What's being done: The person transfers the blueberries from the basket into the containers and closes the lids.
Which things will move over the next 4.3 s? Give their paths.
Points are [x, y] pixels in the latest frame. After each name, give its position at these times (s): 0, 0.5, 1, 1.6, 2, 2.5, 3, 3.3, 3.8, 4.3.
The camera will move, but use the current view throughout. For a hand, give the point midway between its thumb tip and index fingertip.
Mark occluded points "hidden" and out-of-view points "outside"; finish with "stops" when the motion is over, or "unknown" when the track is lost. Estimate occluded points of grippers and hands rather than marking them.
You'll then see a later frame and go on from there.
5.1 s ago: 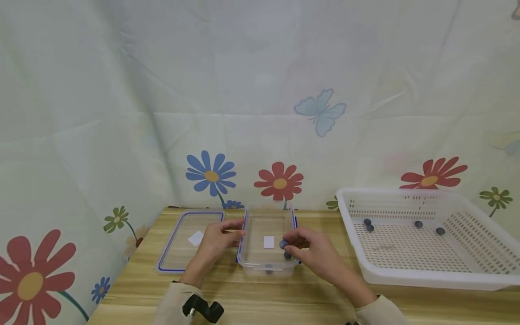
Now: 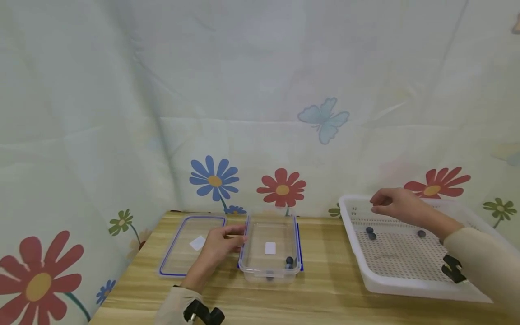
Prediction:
blueberry: [370, 230] [370, 230] [370, 230] [369, 231] [369, 232] [367, 226] [358, 208] [350, 203] [334, 200] [319, 205]
right hand: [362, 206] [366, 217] [365, 230] [363, 235] [362, 234] [358, 226] [350, 208] [344, 204] [329, 201] [314, 206]

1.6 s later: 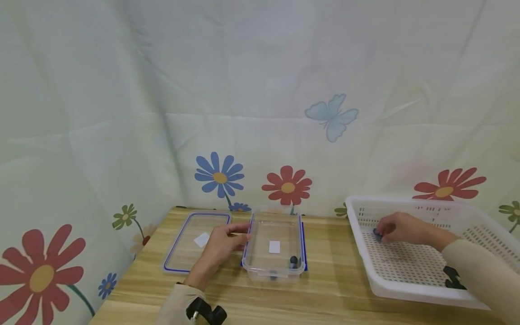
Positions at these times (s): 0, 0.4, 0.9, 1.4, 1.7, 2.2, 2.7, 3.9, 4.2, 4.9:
blueberry: [376, 232] [377, 233] [374, 227] [365, 208] [357, 203] [341, 200] [324, 204] [303, 229] [299, 231] [298, 235]
right hand: [370, 236] [369, 235] [365, 227] [357, 208] [351, 204] [335, 200] [319, 205] [297, 227] [294, 230] [292, 233]

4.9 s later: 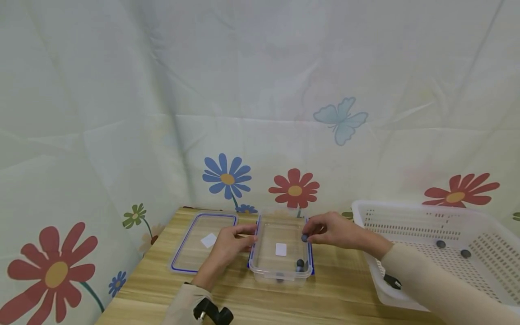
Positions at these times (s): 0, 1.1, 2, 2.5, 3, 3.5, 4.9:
blueberry: [305, 238] [262, 248] stops
right hand: [299, 236] [300, 234] [332, 213] [347, 212] [359, 213] [366, 217] [380, 239]

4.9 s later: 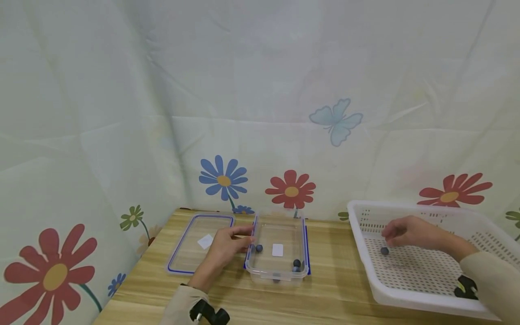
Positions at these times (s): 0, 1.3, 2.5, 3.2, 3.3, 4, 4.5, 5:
blueberry: [384, 251] [383, 251] [373, 213] [353, 210] [350, 211] [322, 221] [312, 228] [305, 237]
right hand: [376, 239] [376, 247] [367, 212] [349, 208] [346, 210] [319, 220] [308, 225] [303, 234]

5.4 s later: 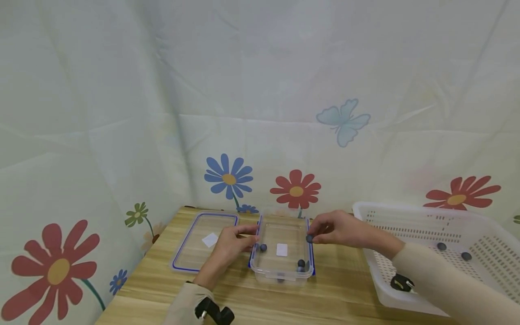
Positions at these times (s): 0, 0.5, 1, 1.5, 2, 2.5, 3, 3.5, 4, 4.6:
blueberry: [310, 238] [304, 241] [298, 232] stops
right hand: [304, 237] [299, 240] [297, 237] [307, 222] [329, 210] [350, 210] [369, 211] [381, 214] [389, 215] [398, 218]

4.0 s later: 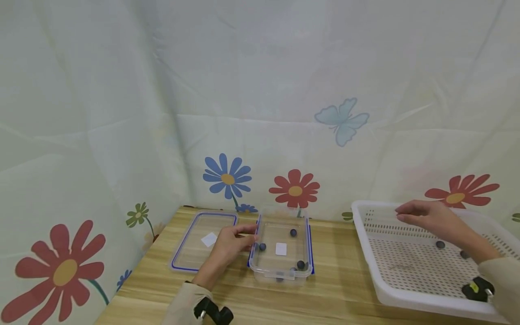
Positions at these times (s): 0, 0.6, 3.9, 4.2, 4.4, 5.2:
blueberry: [440, 244] [440, 244] hidden [433, 237] [428, 232] [402, 211]

